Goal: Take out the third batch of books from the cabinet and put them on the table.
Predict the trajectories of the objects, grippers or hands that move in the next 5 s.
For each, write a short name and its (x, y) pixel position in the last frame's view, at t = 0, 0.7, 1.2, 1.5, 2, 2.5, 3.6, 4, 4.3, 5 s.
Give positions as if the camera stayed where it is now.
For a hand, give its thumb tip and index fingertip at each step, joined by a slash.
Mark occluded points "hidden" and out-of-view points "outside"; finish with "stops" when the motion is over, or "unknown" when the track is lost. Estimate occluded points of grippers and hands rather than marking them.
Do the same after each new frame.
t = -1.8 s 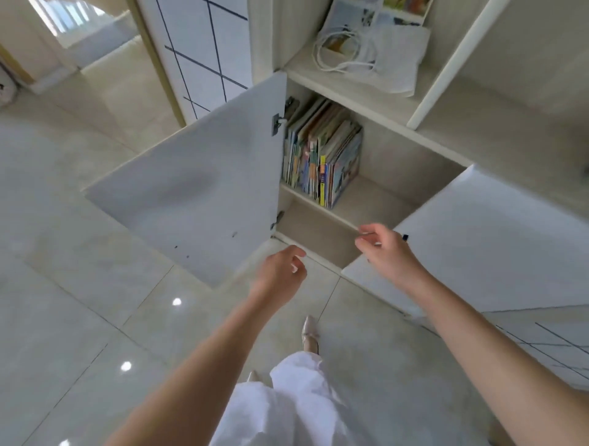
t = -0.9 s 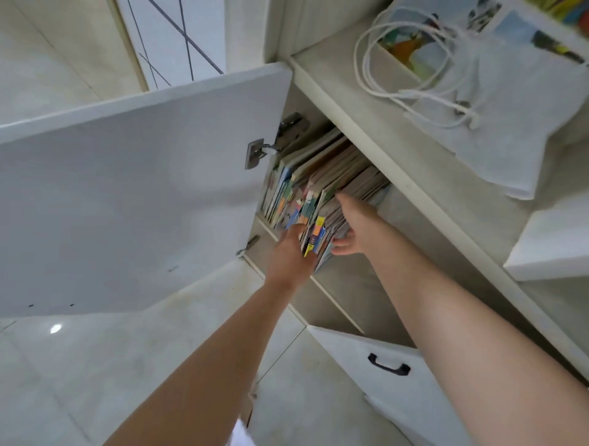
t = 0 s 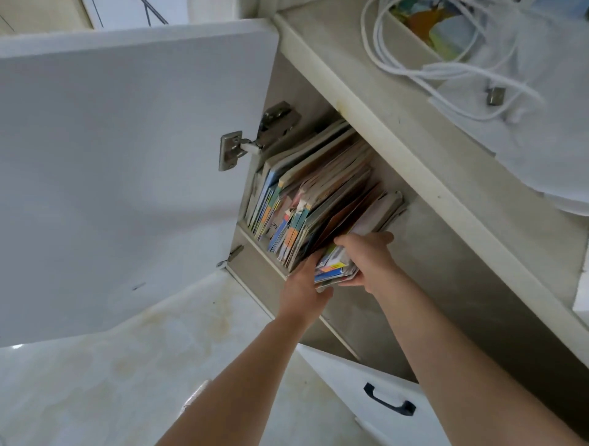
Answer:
stack of books with blue 'The Party' cover: (359, 235) (340, 267) (329, 265) (306, 294) (289, 301) (274, 340) hidden hidden hidden hidden
left hand: (330, 286)/(324, 250) (317, 320)/(307, 284) (302, 306)/(299, 279) (276, 328)/(275, 303) (265, 330)/(261, 314) (244, 378)/(236, 331) unknown
right hand: (335, 243)/(362, 240) (312, 283)/(335, 275) (363, 294)/(372, 257) (321, 302)/(342, 263) (325, 303)/(340, 263) (325, 353)/(342, 319) unknown

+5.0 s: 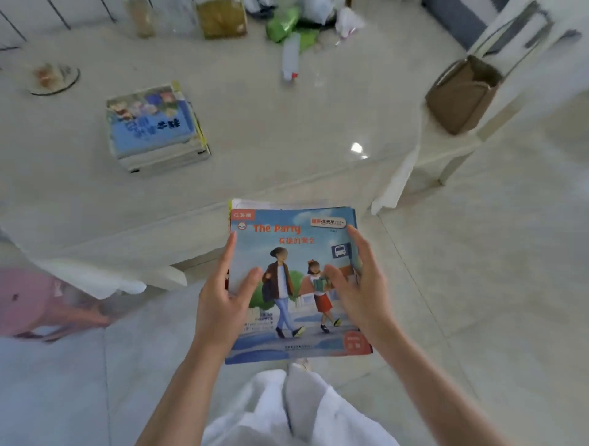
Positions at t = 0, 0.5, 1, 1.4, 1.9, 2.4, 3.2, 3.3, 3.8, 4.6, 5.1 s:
stack of books with blue 'The Party' cover: (294, 282) (209, 187) (235, 139) (262, 99) (265, 108) (265, 105) (145, 79) (133, 86) (135, 99) (135, 96) (130, 95)
left hand: (259, 270)/(233, 231) (177, 184)/(144, 154) (210, 134)/(175, 118) (244, 116)/(224, 95) (244, 118)/(226, 106) (240, 130)/(228, 111) (109, 83)/(100, 84) (97, 89)/(89, 90) (100, 103)/(97, 107) (104, 106)/(100, 105) (79, 69)/(84, 68)
right hand: (325, 269)/(345, 229) (236, 173)/(253, 134) (257, 129)/(273, 116) (288, 114)/(293, 91) (286, 120)/(293, 97) (289, 122)/(291, 111) (176, 77)/(177, 71) (164, 83)/(168, 78) (159, 91)/(171, 88) (164, 93)/(177, 85) (177, 95)/(191, 85)

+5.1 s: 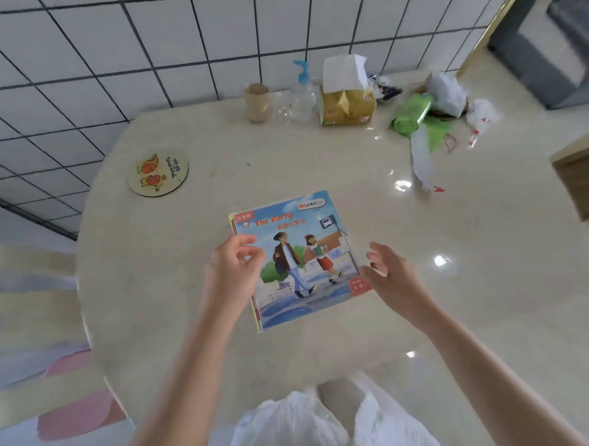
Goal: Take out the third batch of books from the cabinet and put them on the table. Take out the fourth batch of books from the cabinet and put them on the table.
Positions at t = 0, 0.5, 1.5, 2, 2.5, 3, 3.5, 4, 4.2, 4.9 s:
left hand: (261, 251)/(261, 241) (392, 319)/(404, 319) outside outside unknown
right hand: (362, 268)/(368, 244) (467, 355)/(466, 336) outside unknown

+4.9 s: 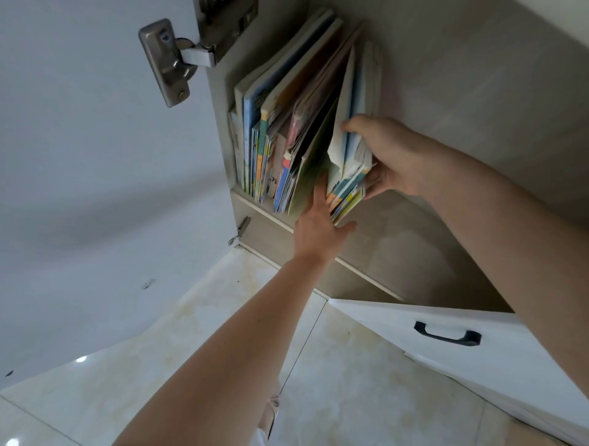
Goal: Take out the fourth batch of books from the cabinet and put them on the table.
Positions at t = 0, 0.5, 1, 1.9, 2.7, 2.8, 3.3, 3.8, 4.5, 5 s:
stack of textbooks with bright red cover: (355, 136) (343, 182) (333, 176) (317, 180) (340, 281) (347, 280) (336, 378) outside hidden hidden
left hand: (353, 220)/(325, 175) (322, 253)/(307, 220) (314, 244)/(305, 226) (299, 239)/(292, 229) (301, 281)/(290, 263) (296, 281)/(289, 266) outside/(214, 383) unknown
right hand: (338, 130)/(333, 155) (324, 202)/(319, 212) (312, 184)/(310, 198) (331, 204)/(340, 151) (370, 261)/(367, 254) (382, 264)/(378, 256) outside/(427, 407) unknown

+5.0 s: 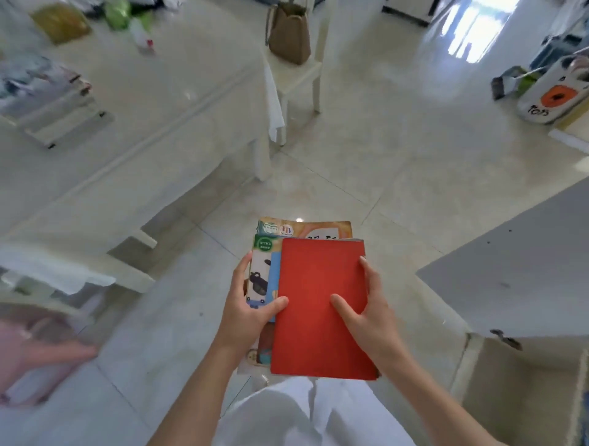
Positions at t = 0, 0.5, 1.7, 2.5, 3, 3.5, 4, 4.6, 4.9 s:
stack of textbooks with bright red cover: (311, 302) (159, 290) (95, 87) (133, 38) (121, 40) (132, 56) (109, 62) (116, 81) (113, 74)
left hand: (288, 296)/(254, 252) (131, 300)/(82, 275) (87, 105)/(59, 93) (121, 49)/(104, 41) (115, 55)/(97, 42) (127, 67)/(115, 72) (107, 76)/(87, 83) (107, 97)/(88, 101) (110, 93)/(77, 88)
right hand: (333, 295)/(359, 254) (178, 274)/(190, 229) (118, 86)/(114, 67) (157, 50)/(148, 36) (139, 41)/(131, 25) (150, 61)/(144, 53) (119, 52)/(118, 50) (122, 68)/(132, 73) (130, 63)/(137, 66)

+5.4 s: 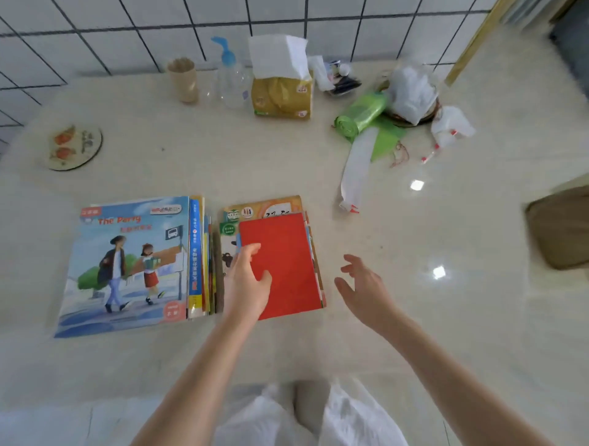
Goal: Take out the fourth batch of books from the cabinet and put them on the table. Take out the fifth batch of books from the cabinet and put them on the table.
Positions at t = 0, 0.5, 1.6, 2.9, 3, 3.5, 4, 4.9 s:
left hand: (264, 270)/(258, 242) (320, 330)/(330, 318) outside unknown
right hand: (338, 279)/(345, 258) (353, 371)/(365, 352) outside unknown

